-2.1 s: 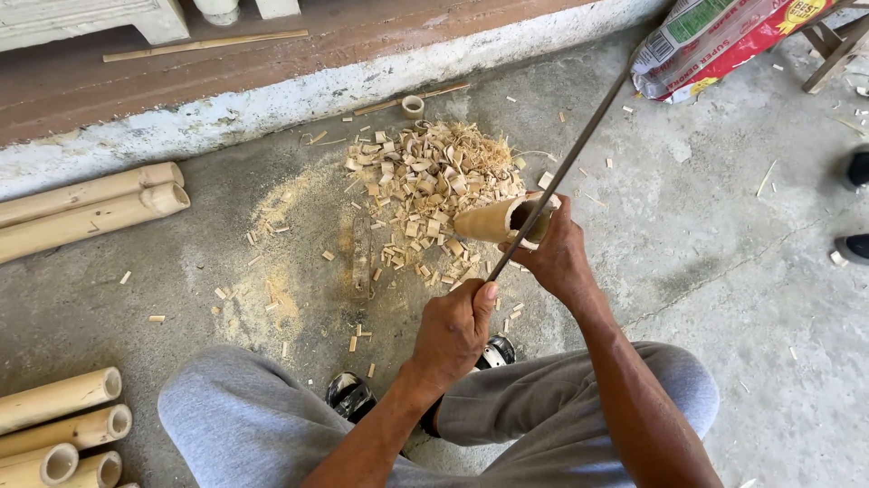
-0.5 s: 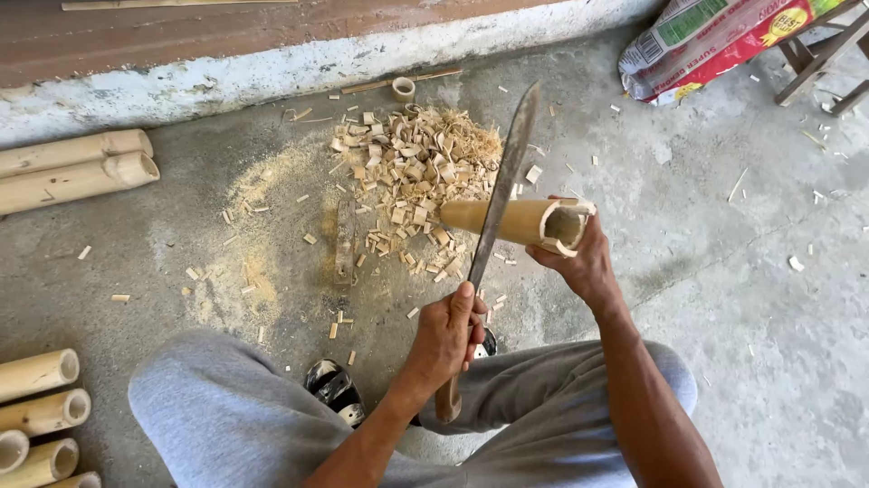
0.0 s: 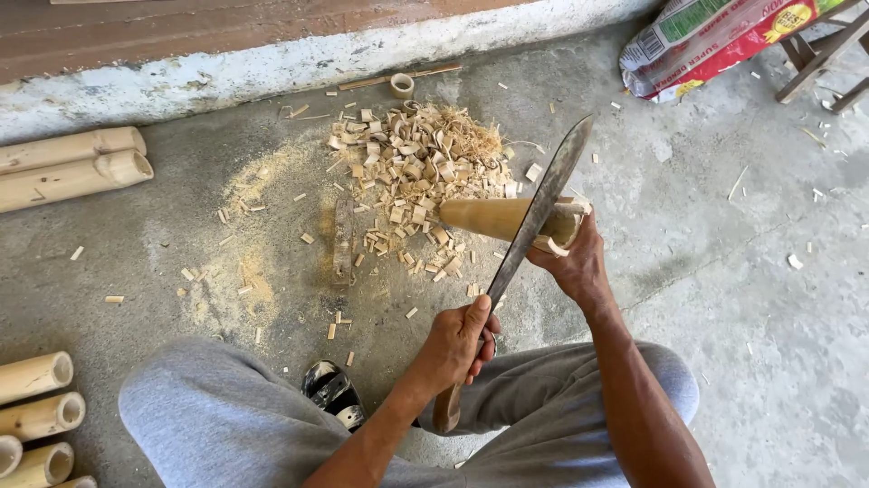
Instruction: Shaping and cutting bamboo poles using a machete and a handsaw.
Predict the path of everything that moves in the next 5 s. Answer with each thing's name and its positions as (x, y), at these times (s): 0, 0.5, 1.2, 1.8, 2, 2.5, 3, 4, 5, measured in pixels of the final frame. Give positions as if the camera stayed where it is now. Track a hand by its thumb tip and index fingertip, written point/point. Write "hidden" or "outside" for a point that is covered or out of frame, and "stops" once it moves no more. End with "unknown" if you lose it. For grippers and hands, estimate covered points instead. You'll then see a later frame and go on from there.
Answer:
machete with wooden handle: (516, 253) (521, 235) (513, 248) (538, 220) (568, 210) (541, 215) (531, 198) (524, 238) (500, 270)
hollow bamboo tube with chipped end: (513, 220) (516, 218) (518, 214) (516, 211) (513, 211) (514, 210) (512, 210) (514, 230) (501, 248)
left hand: (482, 298)/(494, 339) (483, 293)/(488, 318) (481, 285)/(492, 322) (495, 286)/(490, 302) (511, 286)/(504, 294) (497, 278)/(487, 297) (487, 265)/(480, 290) (494, 295)/(488, 319) (462, 334)/(465, 359)
right hand: (522, 246)/(560, 204) (516, 242)/(554, 203) (524, 234)/(564, 194) (511, 231)/(551, 196) (511, 230)/(553, 192) (510, 230)/(553, 197) (512, 218)/(550, 186) (517, 241)/(561, 211) (512, 228)/(477, 240)

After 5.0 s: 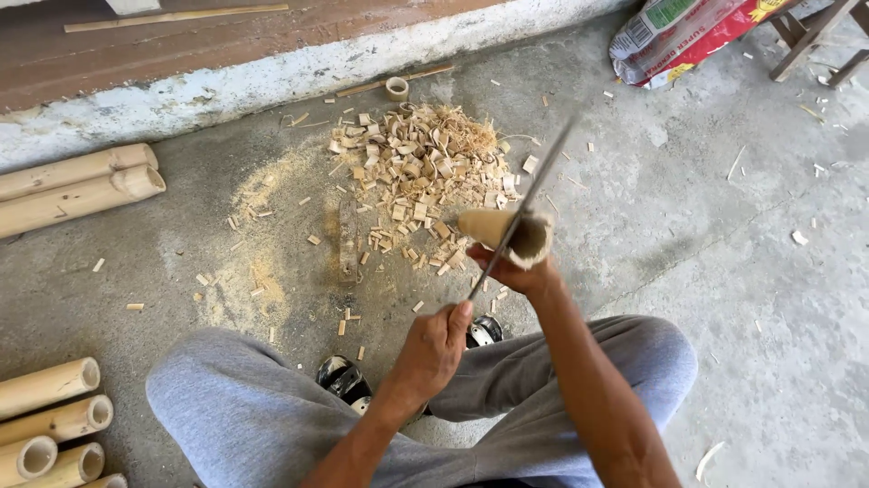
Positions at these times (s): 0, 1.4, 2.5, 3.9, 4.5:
machete with wooden handle: (500, 249) (382, 277) (464, 232) (510, 196) (502, 205)
hollow bamboo tube with chipped end: (502, 232) (540, 144) (513, 171) (517, 190) (514, 188)
left hand: (464, 309)/(469, 336) (375, 313)/(396, 335) (440, 290)/(447, 312) (482, 247)/(486, 283) (480, 249)/(476, 282)
right hand: (513, 214)/(480, 227) (529, 136)/(571, 84) (511, 179)/(550, 135) (507, 210)/(544, 169) (505, 209)/(542, 167)

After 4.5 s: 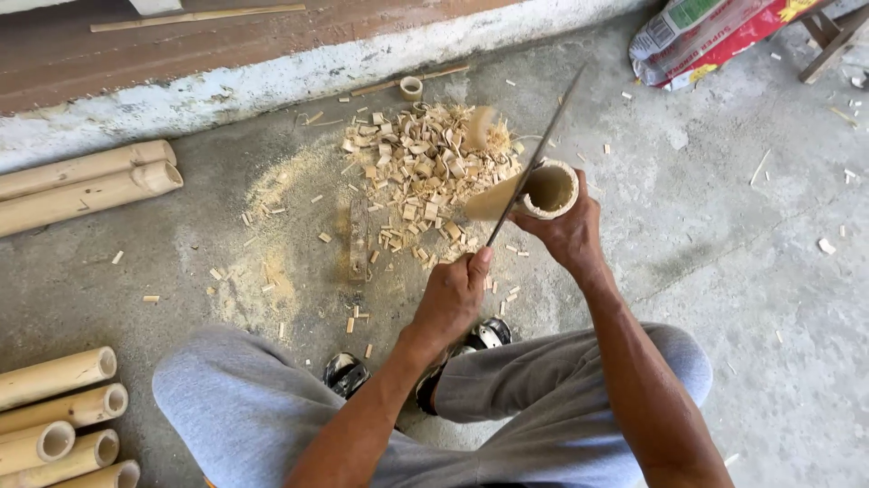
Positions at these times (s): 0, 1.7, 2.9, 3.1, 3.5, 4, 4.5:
machete with wooden handle: (506, 210) (516, 202) (511, 234) (510, 237) (529, 209) (553, 199) (536, 201)
left hand: (484, 255)/(480, 288) (488, 260)/(480, 281) (485, 262)/(502, 302) (482, 265)/(500, 304) (495, 265)/(491, 287) (510, 262)/(506, 274) (498, 266)/(488, 288)
right hand: (510, 214)/(549, 172) (585, 16)/outside (527, 227)/(558, 184) (526, 225)/(558, 185) (517, 227)/(547, 187) (513, 226)/(545, 183) (586, 202)/(593, 166)

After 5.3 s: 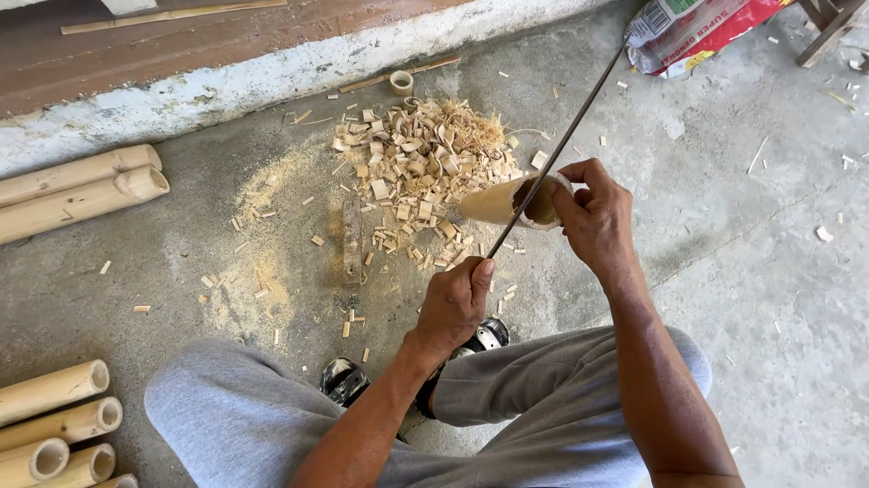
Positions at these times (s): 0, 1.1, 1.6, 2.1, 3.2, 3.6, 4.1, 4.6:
machete with wooden handle: (527, 201) (529, 200) (526, 206) (520, 205) (502, 235) (502, 227) (504, 218) (496, 228)
hollow bamboo tube with chipped end: (512, 202) (512, 202) (509, 206) (509, 206) (530, 197) (528, 197) (535, 197) (537, 197)
left hand: (490, 265)/(489, 281) (491, 263)/(486, 281) (492, 264)/(482, 286) (488, 266)/(478, 288) (477, 273)/(498, 310) (475, 274)/(493, 313) (476, 277)/(497, 311) (464, 278)/(492, 310)
right hand: (555, 184)/(560, 179) (559, 181)/(564, 178) (670, 43)/(673, 46) (539, 32)/outside (527, 220)/(554, 178) stops

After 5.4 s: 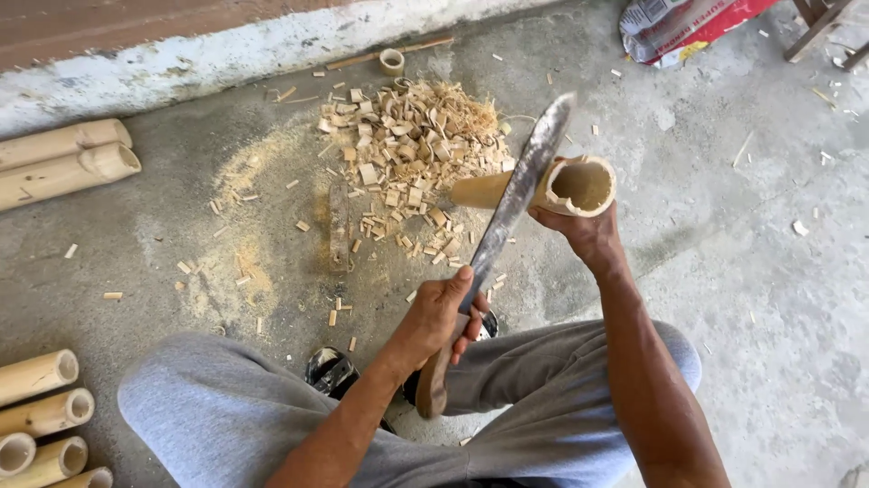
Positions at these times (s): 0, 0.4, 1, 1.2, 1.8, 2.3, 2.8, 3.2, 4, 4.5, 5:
machete with wooden handle: (490, 244) (507, 239) (493, 221) (506, 239) (498, 228) (497, 227) (542, 202) (557, 193) (515, 209) (537, 201) (542, 183)
hollow bamboo tube with chipped end: (535, 188) (529, 188) (533, 187) (528, 186) (531, 185) (534, 183) (523, 187) (518, 190) (513, 193) (512, 195) (517, 181)
left hand: (464, 268)/(480, 310) (476, 273)/(488, 319) (465, 273)/(481, 311) (474, 268)/(487, 314) (472, 280)/(476, 307) (471, 271)/(479, 303) (501, 260)/(490, 280) (507, 259)/(501, 273) (486, 260)/(480, 285) (496, 264)/(488, 283) (496, 249)/(483, 269)
right hand: (531, 210)/(552, 169) (529, 211)/(551, 174) (529, 205)/(558, 165) (530, 203)/(550, 174) (527, 202)/(551, 171) (525, 200)/(555, 166) (514, 209)/(542, 181) (506, 210)/(534, 177) (499, 216)/(529, 172) (497, 218)/(534, 170) (498, 200)/(532, 159)

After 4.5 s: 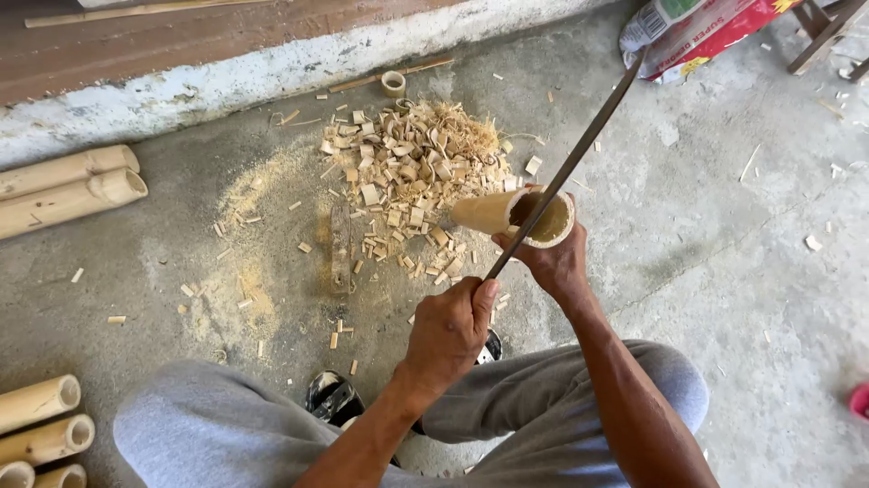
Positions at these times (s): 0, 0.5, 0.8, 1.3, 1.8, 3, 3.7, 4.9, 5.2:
machete with wooden handle: (532, 220) (536, 203) (531, 191) (508, 210) (481, 242) (476, 245) (538, 211) (541, 205) (507, 224)
hollow bamboo tube with chipped end: (508, 214) (512, 200) (507, 202) (500, 210) (535, 203) (524, 200) (517, 199) (506, 201) (505, 206)
left hand: (492, 283)/(486, 301) (492, 268)/(480, 287) (490, 266)/(479, 286) (476, 266)/(480, 294) (452, 282)/(482, 318) (448, 305)/(453, 334) (502, 274)/(491, 297) (503, 271)/(497, 289) (481, 258)/(489, 297)
right hand: (495, 237)/(531, 189) (495, 219)/(528, 179) (495, 222)/(524, 184) (496, 225)/(518, 190) (541, 211)/(565, 180) (524, 222)/(550, 172) (513, 217)/(553, 175) (502, 221)/(541, 178) (504, 222)/(543, 179)

